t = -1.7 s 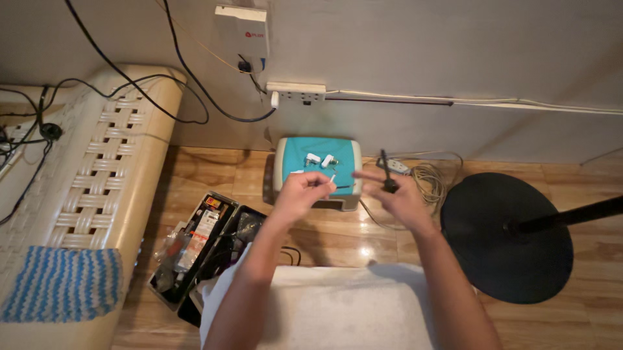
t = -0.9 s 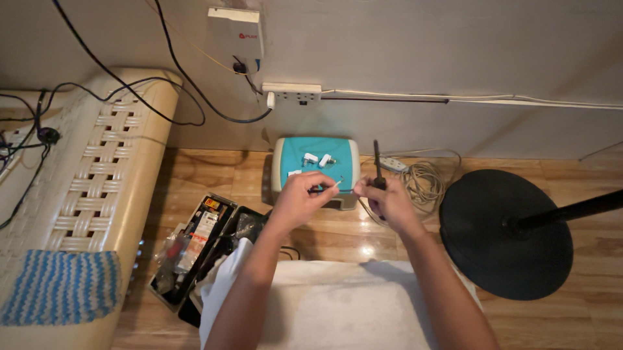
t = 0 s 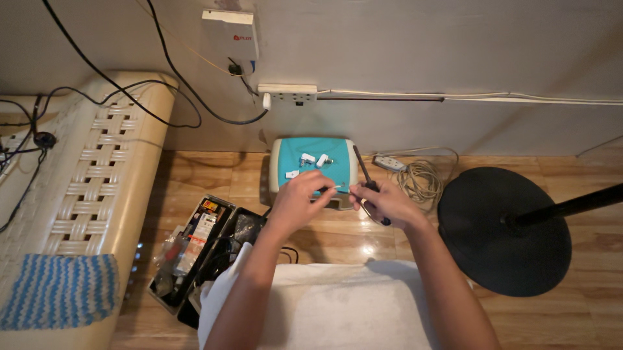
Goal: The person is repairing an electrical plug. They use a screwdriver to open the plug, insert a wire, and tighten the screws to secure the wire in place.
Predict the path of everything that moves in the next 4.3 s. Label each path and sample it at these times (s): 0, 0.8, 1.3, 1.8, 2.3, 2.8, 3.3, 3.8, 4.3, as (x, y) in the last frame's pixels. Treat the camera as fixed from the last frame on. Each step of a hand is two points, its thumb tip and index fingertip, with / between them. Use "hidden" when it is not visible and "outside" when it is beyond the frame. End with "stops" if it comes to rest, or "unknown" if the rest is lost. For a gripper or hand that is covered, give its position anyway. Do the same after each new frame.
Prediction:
black power cord with stripped ends: (328, 191) (321, 187) (330, 189) (321, 191) (323, 185) (327, 200) (334, 206) (333, 207) (330, 198)
left hand: (334, 191)/(330, 188) (326, 187)/(327, 188) (331, 190)/(329, 186) (320, 188)/(323, 192) (329, 183)/(326, 180) (327, 198)/(327, 201) (334, 211)/(334, 214) (332, 209)/(333, 214) (325, 197)/(327, 199)
right hand: (354, 189)/(355, 201) (361, 185)/(356, 186) (351, 183)/(349, 194) (353, 190)/(349, 186) (351, 180)/(348, 191) (359, 181)/(357, 184) (344, 196)/(342, 199) (345, 205)/(343, 196) (346, 196)/(348, 188)

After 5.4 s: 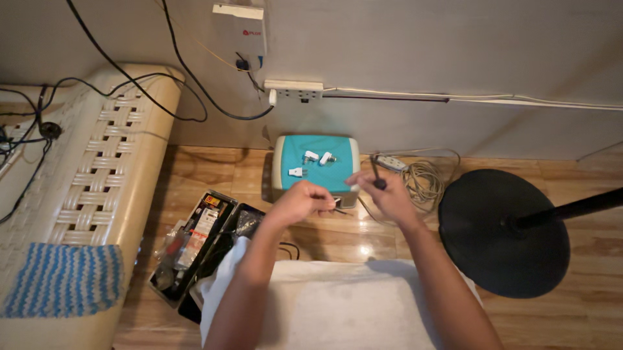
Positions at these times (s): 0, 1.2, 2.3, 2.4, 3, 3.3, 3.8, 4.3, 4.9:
black screwdriver: (379, 181) (378, 173) (340, 157) (346, 155) (371, 170) (374, 172) (378, 172) (366, 170) (357, 173)
black power cord with stripped ends: (334, 204) (327, 180) (308, 183) (306, 180) (330, 168) (318, 197) (328, 211) (300, 203) (297, 205)
white electrical plug: (326, 157) (326, 157) (333, 161) (333, 156) (347, 164) (342, 176) (347, 180) (314, 152) (316, 151)
left hand: (334, 205)/(333, 209) (329, 179)/(330, 180) (313, 183)/(309, 184) (311, 177)/(306, 178) (334, 169)/(342, 159) (322, 165)/(340, 170) (339, 181)/(350, 184) (307, 155)/(319, 150) (310, 155)/(319, 145)
right hand: (356, 181)/(351, 183) (366, 176)/(363, 174) (331, 167)/(338, 160) (332, 161)/(338, 154) (348, 174)/(351, 165) (347, 187)/(355, 171) (351, 179)/(355, 169) (370, 185)/(373, 152) (356, 181)/(361, 166)

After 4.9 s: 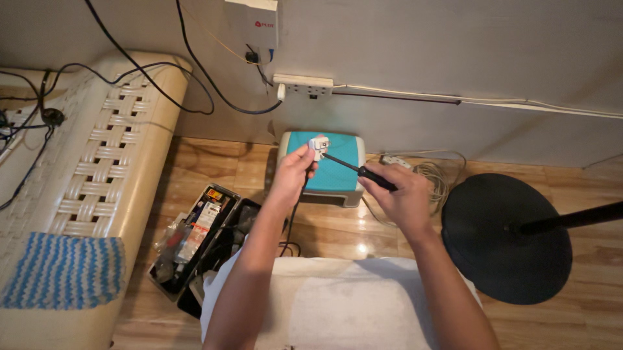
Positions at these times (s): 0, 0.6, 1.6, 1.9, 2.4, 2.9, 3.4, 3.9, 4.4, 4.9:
black power cord with stripped ends: (297, 201) (306, 202) stops
left hand: (312, 150)/(322, 141) (316, 155)/(323, 149) (320, 159)/(325, 152) (322, 160)/(327, 152) (326, 164)/(330, 153) (324, 161)/(330, 152) (327, 163)/(332, 152) (321, 159)/(327, 150) stops
right hand: (360, 179)/(366, 164) (360, 183)/(364, 175) (363, 177)/(369, 181) (361, 181)/(366, 176) (374, 176)/(374, 187) (365, 185)/(369, 170) (374, 183)/(377, 179) (375, 176)/(376, 175) (366, 180)/(368, 164) (368, 181)/(372, 166)

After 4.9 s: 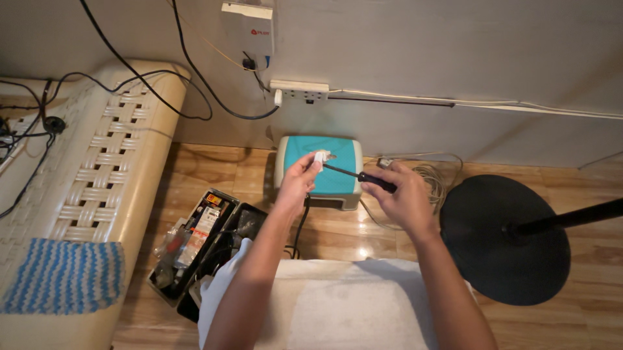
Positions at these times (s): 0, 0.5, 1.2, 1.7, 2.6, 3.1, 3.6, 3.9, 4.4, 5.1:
black screwdriver: (361, 176) (362, 175) (359, 171) (358, 171) (358, 168) (359, 169) (360, 173) (366, 170) (353, 173) (356, 157)
black power cord with stripped ends: (307, 208) (307, 207) (304, 207) (304, 207) (305, 206) (305, 207) (308, 208) (312, 210) (321, 212) (311, 213)
right hand: (365, 185)/(368, 170) (367, 181)/(371, 171) (369, 178)/(372, 166) (374, 170)/(377, 169) (373, 177)/(375, 166) (374, 175)/(373, 168) (367, 182)/(369, 167) (382, 173)/(375, 165) (330, 182)/(338, 172) (332, 171)/(342, 158)

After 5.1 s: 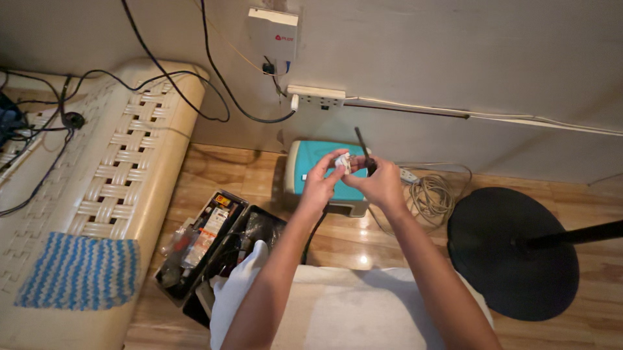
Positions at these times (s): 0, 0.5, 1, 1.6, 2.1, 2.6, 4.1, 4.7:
black screwdriver: (370, 162) (374, 161) (384, 181) (383, 182) (383, 182) (383, 187) (382, 175) (359, 170)
white electrical plug: (343, 162) (339, 161) (335, 159) (338, 163) (338, 163) (340, 166) (350, 170) (325, 153)
left hand: (343, 167)/(346, 152) (333, 162)/(340, 153) (332, 160)/(339, 148) (336, 165)/(342, 150) (336, 166)/(342, 151) (339, 168)/(345, 155) (345, 176)/(349, 160) (312, 150)/(327, 139)
right hand: (345, 175)/(355, 163) (348, 180)/(361, 162) (387, 190)/(390, 175) (386, 190)/(390, 175) (386, 191)/(388, 177) (390, 180)/(397, 201) (351, 180)/(363, 157) (348, 181)/(355, 174)

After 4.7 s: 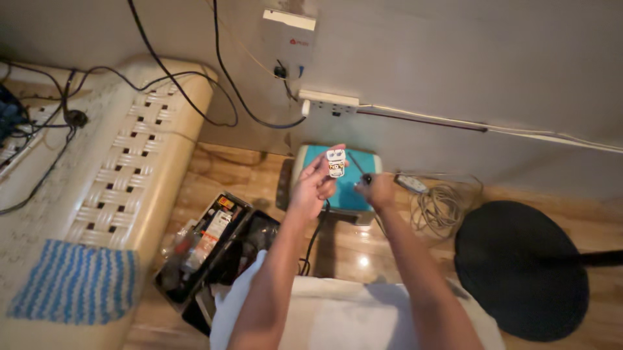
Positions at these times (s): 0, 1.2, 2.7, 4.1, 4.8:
black screwdriver: (366, 178) (393, 200) (376, 203) (378, 202) (382, 199)
black power cord with stripped ends: (321, 220) (322, 220) (332, 224) stops
left hand: (322, 160)/(338, 149) (330, 160)/(349, 156) (326, 163)/(343, 160) stops
right hand: (355, 188)/(362, 182) (395, 209)/(401, 191) (376, 210)/(378, 200) (394, 202)/(393, 199) (387, 210)/(389, 193)

